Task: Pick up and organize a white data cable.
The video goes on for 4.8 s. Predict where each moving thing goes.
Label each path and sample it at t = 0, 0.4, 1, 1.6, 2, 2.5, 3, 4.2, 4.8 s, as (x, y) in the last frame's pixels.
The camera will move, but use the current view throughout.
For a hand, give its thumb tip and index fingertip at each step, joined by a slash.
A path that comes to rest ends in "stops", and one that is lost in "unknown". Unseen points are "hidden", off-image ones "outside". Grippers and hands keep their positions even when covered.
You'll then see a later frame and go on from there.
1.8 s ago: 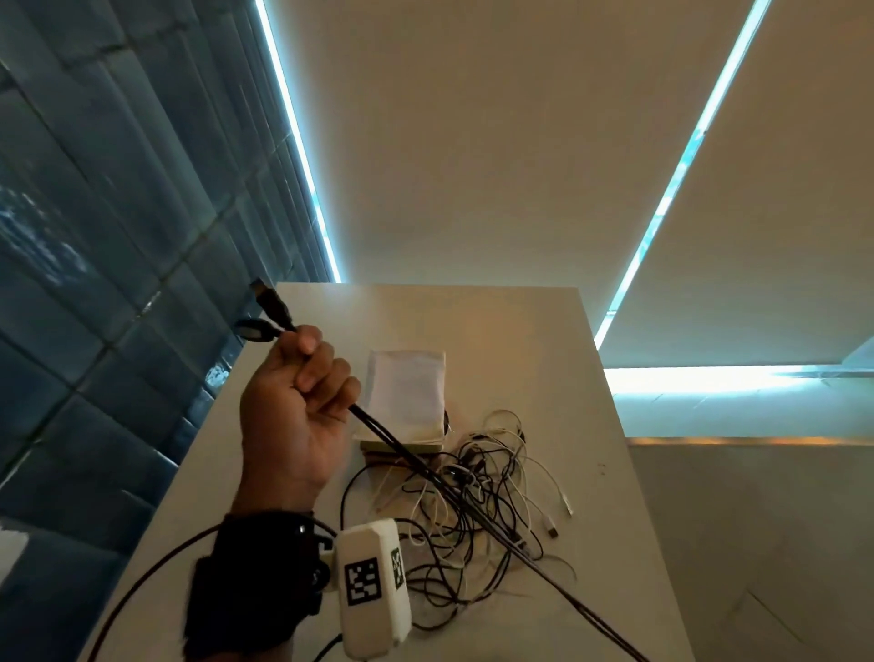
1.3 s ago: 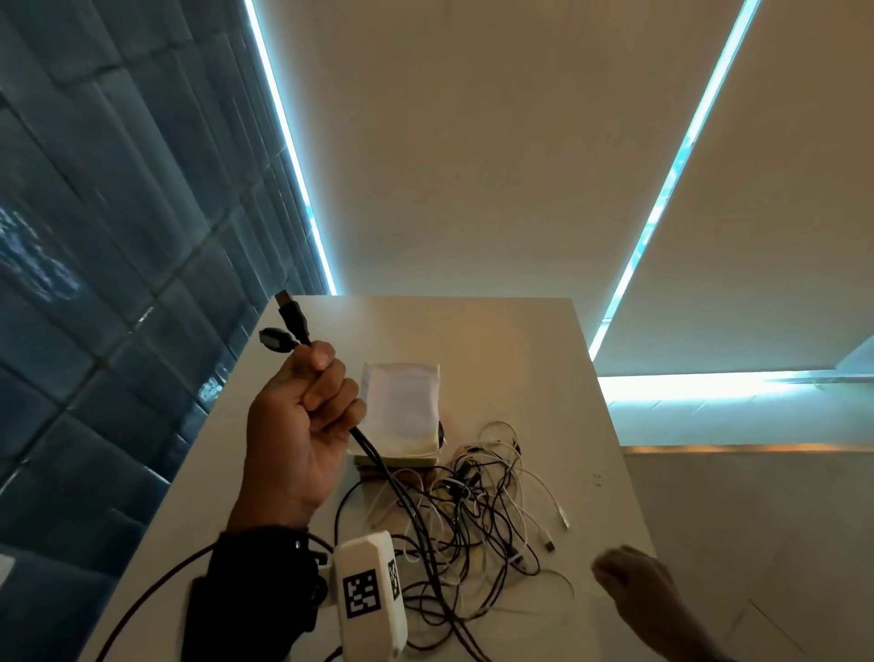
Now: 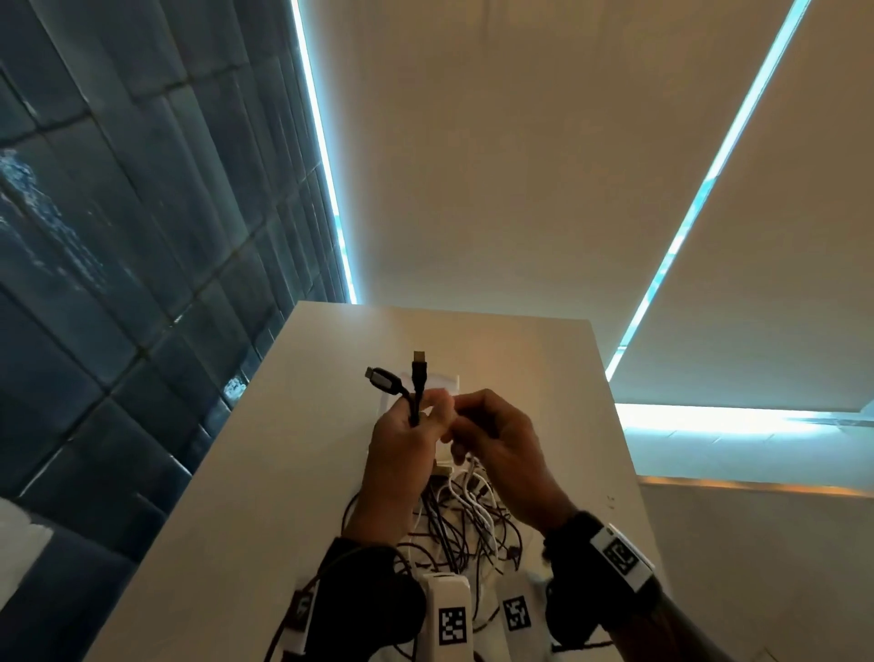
black data cables: (434, 512) (445, 516) (423, 491) (400, 493) (404, 512) (414, 495) (405, 487) (418, 496) (404, 490)
white data cable: (471, 485) (467, 490) (436, 461) (426, 470) (434, 401) (421, 444) (419, 444) (419, 432) (412, 446)
left hand: (444, 393)/(451, 394) (444, 389)/(461, 388) (381, 366)/(402, 386) (347, 365)/(379, 381) (371, 369)/(392, 409) (355, 355)/(372, 398) (347, 363)/(362, 389) (366, 370)/(374, 400) (349, 368)/(358, 396)
right hand: (455, 417)/(447, 411) (460, 426)/(451, 435) (441, 454)/(438, 475) (463, 487)/(459, 512) (460, 408)/(449, 427) (446, 455)/(447, 476) (463, 469)/(459, 489) (437, 457)/(430, 472) (471, 476)/(470, 496)

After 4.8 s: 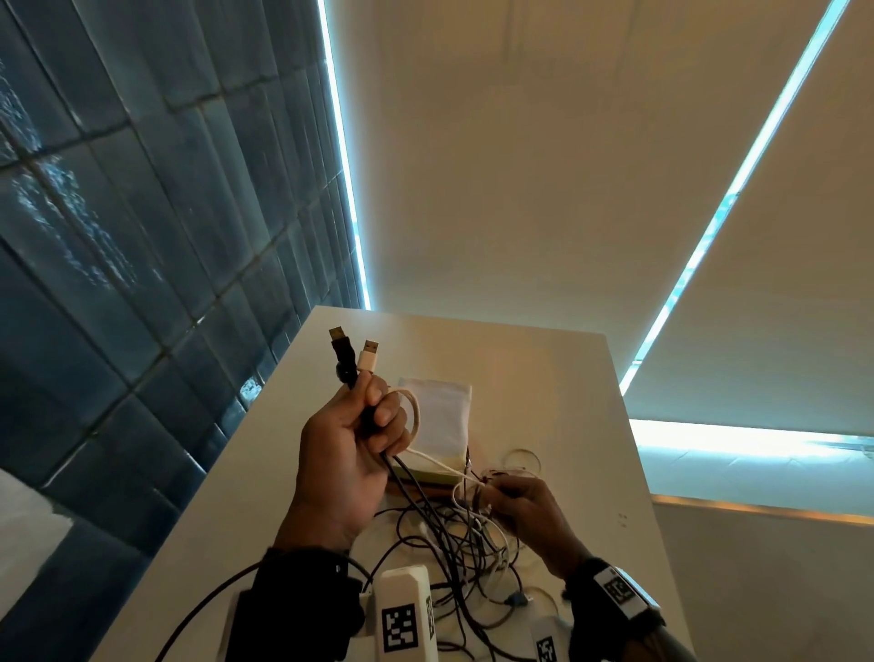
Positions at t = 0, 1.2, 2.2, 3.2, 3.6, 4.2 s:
black data cables: (417, 498) (429, 502) (436, 501) (444, 499) (400, 493) (479, 510)
white data cable: (423, 455) (424, 437) (421, 422) (458, 446) (519, 467) (520, 517)
left hand: (366, 375)/(374, 403) (378, 378)/(389, 405) (393, 377)/(409, 412) (408, 385)/(420, 417) (349, 360)/(366, 390) (427, 381)/(439, 410)
right hand: (481, 487)/(480, 507) (461, 483)/(449, 489) (444, 444)/(439, 453) (588, 530)/(593, 556) unknown

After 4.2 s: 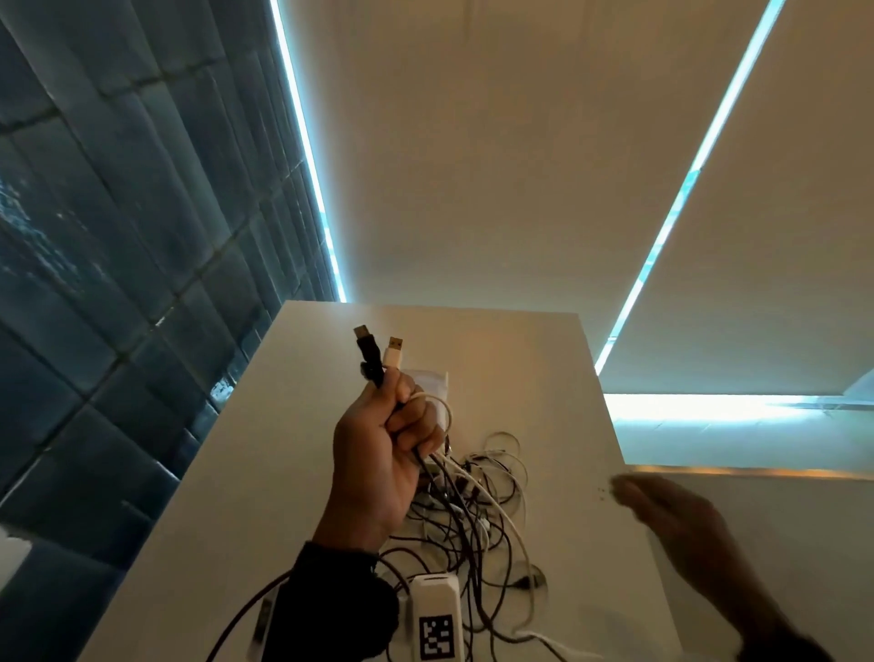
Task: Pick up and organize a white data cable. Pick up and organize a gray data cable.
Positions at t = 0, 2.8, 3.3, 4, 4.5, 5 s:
black data cables: (451, 498) (449, 470) (420, 491) (418, 497) stops
white data cable: (492, 502) (541, 534) (461, 530) (466, 533) (468, 548) (465, 544)
left hand: (393, 372)/(406, 401) (347, 359)/(355, 366) (366, 362)/(369, 374) (366, 364)/(375, 379) stops

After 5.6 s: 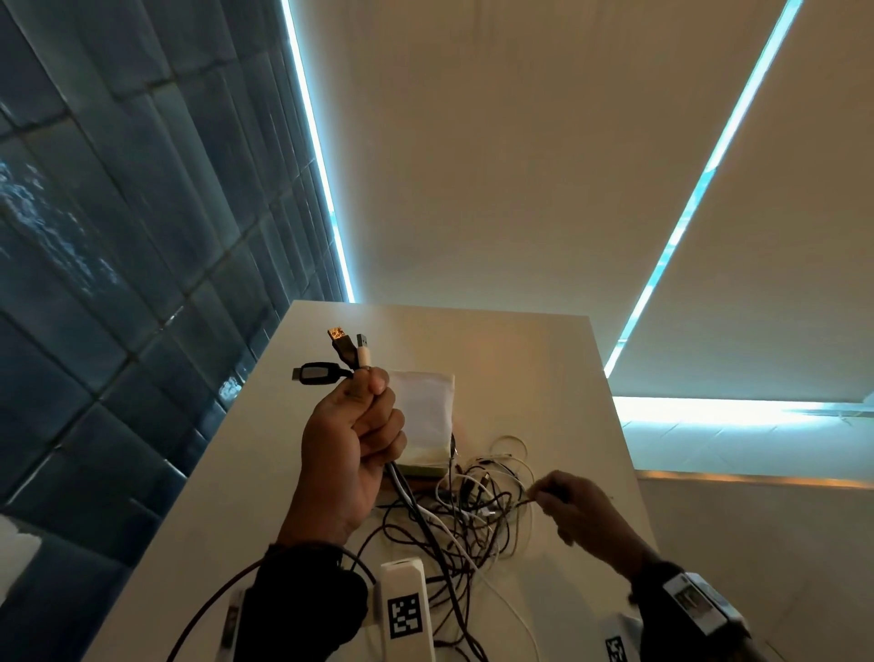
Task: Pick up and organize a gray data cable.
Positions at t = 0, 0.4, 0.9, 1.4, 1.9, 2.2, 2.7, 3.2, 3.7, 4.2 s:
black data cables: (417, 513) (430, 524) (447, 535) (433, 500) (404, 494) (405, 510) (414, 479) (399, 489) (390, 496) (393, 488)
white data cable: (471, 562) (488, 616) (486, 595) (485, 574) (441, 547) (461, 555) (465, 539) (452, 555) (452, 556) (435, 534)
dark gray data cable: (478, 521) (479, 521) (470, 530) (442, 455) (431, 446) (430, 396) (409, 421) (405, 434) (410, 370) (389, 422)
left hand: (369, 374)/(379, 395) (417, 385)/(447, 396) (450, 392)/(469, 408) (389, 368)/(417, 407) (365, 359)/(384, 399) (367, 359)/(391, 401) (363, 363)/(378, 390) (349, 357)/(367, 390) (346, 365)/(361, 393) (338, 363)/(347, 384)
right hand: (536, 496)/(528, 500) (493, 430)/(484, 444) (465, 424)/(448, 451) (447, 451)/(453, 476) (464, 458)/(464, 479) (455, 405)/(448, 420) (423, 436)/(428, 461) (448, 454)/(452, 479) (455, 406)/(448, 418) (421, 453)/(421, 475)

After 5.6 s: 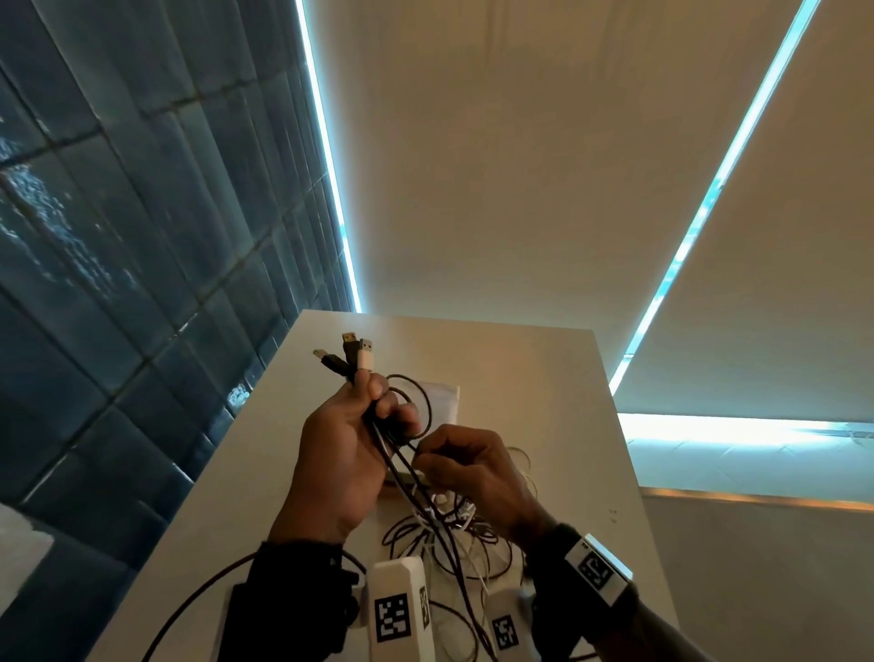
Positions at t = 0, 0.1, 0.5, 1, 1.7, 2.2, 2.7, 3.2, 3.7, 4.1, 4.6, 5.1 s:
black data cables: (414, 491) (408, 493) (392, 496) (387, 501) (393, 493) (386, 500) (390, 504) (400, 489) (387, 493) (384, 502) (410, 492) (390, 494)
white data cable: (467, 557) (456, 558) (448, 559) (458, 570) (454, 582) (453, 566) (453, 564) (451, 571) (448, 566) (447, 566) (460, 552) (448, 558)
dark gray data cable: (427, 410) (415, 415) (402, 416) (400, 425) (403, 414) (395, 418) (404, 414) (408, 408) (395, 407) (391, 420) (400, 418) (393, 410)
left hand: (363, 372)/(379, 395) (358, 370)/(371, 394) (341, 368)/(356, 396) (346, 368)/(359, 395) (341, 368)/(354, 393) (334, 365)/(348, 399) (352, 379)/(368, 402) (349, 371)/(364, 391) (335, 361)/(353, 392) (344, 374)/(356, 398) (366, 381)/(387, 396) (341, 370)/(356, 396)
right hand: (420, 457)/(418, 463) (432, 455)/(432, 474) (461, 473)/(463, 500) (469, 435)/(466, 449) (437, 466)/(429, 473) (453, 475)/(450, 494) (455, 412)/(453, 421) (435, 463)/(425, 463) (451, 467)/(447, 488) (472, 442)/(466, 454) (431, 447)/(423, 446) (454, 468)/(453, 491)

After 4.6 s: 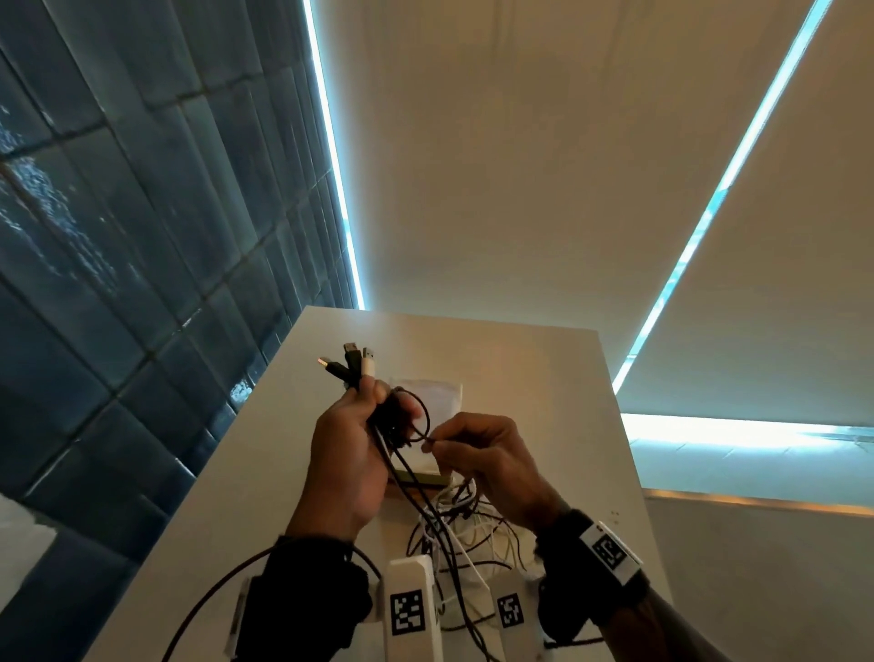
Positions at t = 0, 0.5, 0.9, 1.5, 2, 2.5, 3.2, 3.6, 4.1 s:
black data cables: (414, 491) (394, 494) (389, 494) (422, 493) (399, 485) (388, 496) (422, 488) (413, 492) (400, 501)
white data cable: (464, 553) (452, 560) (445, 559) (427, 537) (414, 520) (448, 554) (405, 480) (404, 498) (443, 545)
dark gray data cable: (404, 416) (397, 408) (399, 406) (410, 419) (393, 392) (393, 413) (409, 399) (408, 405) (404, 416)
left hand: (371, 379)/(392, 395) (346, 368)/(361, 394) (347, 362)/(361, 394) (389, 382)/(411, 398) (339, 354)/(353, 383) (351, 369)/(365, 396) (363, 371)/(376, 392) (360, 368)/(376, 399) (368, 379)/(380, 405)
right hand: (436, 446)/(428, 445) (457, 468)/(456, 491) (466, 469)/(463, 491) (439, 435)/(435, 438) (473, 460)/(471, 487) (473, 443)/(467, 453) (442, 464)/(435, 470) (455, 474)/(448, 490) (477, 457)/(472, 469)

